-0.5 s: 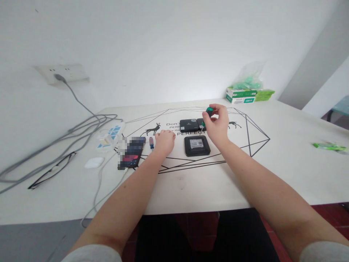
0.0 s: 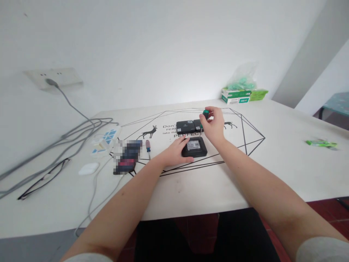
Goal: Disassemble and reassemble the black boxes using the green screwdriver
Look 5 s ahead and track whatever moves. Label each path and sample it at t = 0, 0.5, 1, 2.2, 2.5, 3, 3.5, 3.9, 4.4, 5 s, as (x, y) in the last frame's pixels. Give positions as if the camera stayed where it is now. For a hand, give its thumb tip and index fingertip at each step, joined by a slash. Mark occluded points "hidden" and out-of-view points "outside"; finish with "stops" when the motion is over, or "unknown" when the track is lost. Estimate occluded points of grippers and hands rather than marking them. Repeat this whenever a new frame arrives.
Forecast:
green and black screwdriver: (204, 119) (202, 119) (200, 123) (200, 121) (201, 121) (199, 123) (200, 120) (200, 118) (201, 117) (199, 120)
right hand: (202, 115)/(206, 110) (200, 119)/(201, 114) (207, 119)/(199, 115) (195, 119)/(200, 115) (198, 121)/(199, 114) (204, 120)/(196, 115) (198, 120)/(196, 114) (199, 120)/(196, 114) (202, 118)/(198, 112) (202, 119)/(196, 112)

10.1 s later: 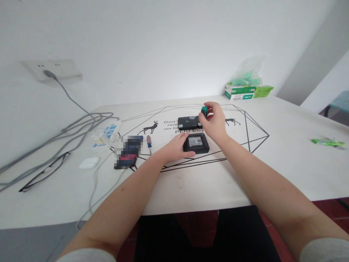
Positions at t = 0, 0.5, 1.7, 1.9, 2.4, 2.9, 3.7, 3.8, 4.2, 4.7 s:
green and black screwdriver: (204, 114) (210, 113) (206, 117) (205, 118) (203, 121) (205, 120) (206, 118) (207, 114) (206, 117) (205, 117)
left hand: (196, 154)/(188, 133) (194, 156)/(191, 123) (196, 158)/(190, 129) (196, 158)/(191, 134) (197, 160)/(193, 136) stops
right hand: (201, 115)/(204, 106) (208, 111)/(212, 102) (202, 116)/(205, 110) (202, 117)/(204, 110) (206, 117)/(200, 112) (208, 114)/(201, 111) (201, 116)/(203, 107) (206, 115)/(205, 106) (202, 116)/(202, 106) (200, 117)/(202, 107)

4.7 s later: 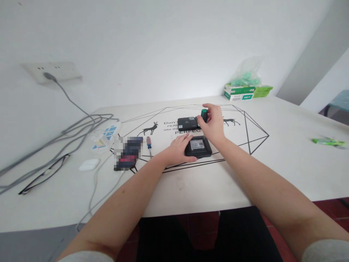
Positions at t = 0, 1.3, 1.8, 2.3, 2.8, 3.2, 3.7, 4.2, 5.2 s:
green and black screwdriver: (204, 117) (205, 117) (208, 114) (204, 116) (221, 115) (223, 119) (232, 129) stops
small blue and red screwdriver: (149, 146) (149, 146) (149, 146) (149, 146) (153, 141) (156, 137) (171, 130) (171, 131) (175, 127)
left hand: (197, 160)/(193, 136) (196, 160)/(192, 136) (197, 161)/(193, 137) (183, 139)/(184, 142) (156, 136)/(153, 134) (156, 126)/(155, 122) (167, 125)/(162, 120) (167, 123)/(162, 119) (176, 123)/(168, 110)
right hand: (200, 117)/(202, 107) (203, 118)/(202, 109) (205, 115)/(206, 106) (204, 111)/(209, 103) (218, 118)/(217, 112) (221, 123)/(223, 118) (201, 161)/(192, 138) (199, 161)/(191, 138) (200, 157)/(190, 136)

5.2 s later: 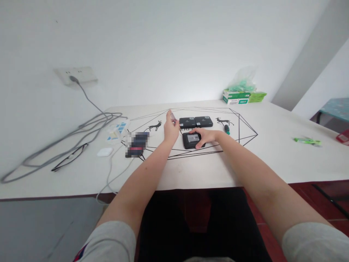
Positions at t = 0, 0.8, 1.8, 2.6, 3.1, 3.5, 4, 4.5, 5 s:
left hand: (177, 121)/(171, 110) (174, 124)/(165, 117) (173, 125)/(165, 119) (173, 126)/(167, 121) (175, 128)/(170, 122) (178, 128)/(173, 122) (178, 129)/(175, 123) (182, 132)/(180, 126) (171, 125)/(164, 119)

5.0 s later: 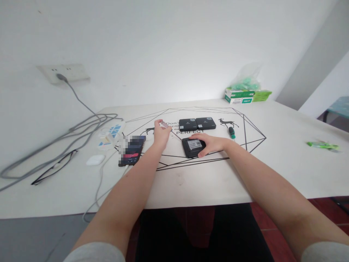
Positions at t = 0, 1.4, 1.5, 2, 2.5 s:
right hand: (199, 158)/(189, 138) (193, 159)/(186, 138) (193, 159)/(187, 137) (194, 158)/(191, 134) (192, 157)/(198, 135)

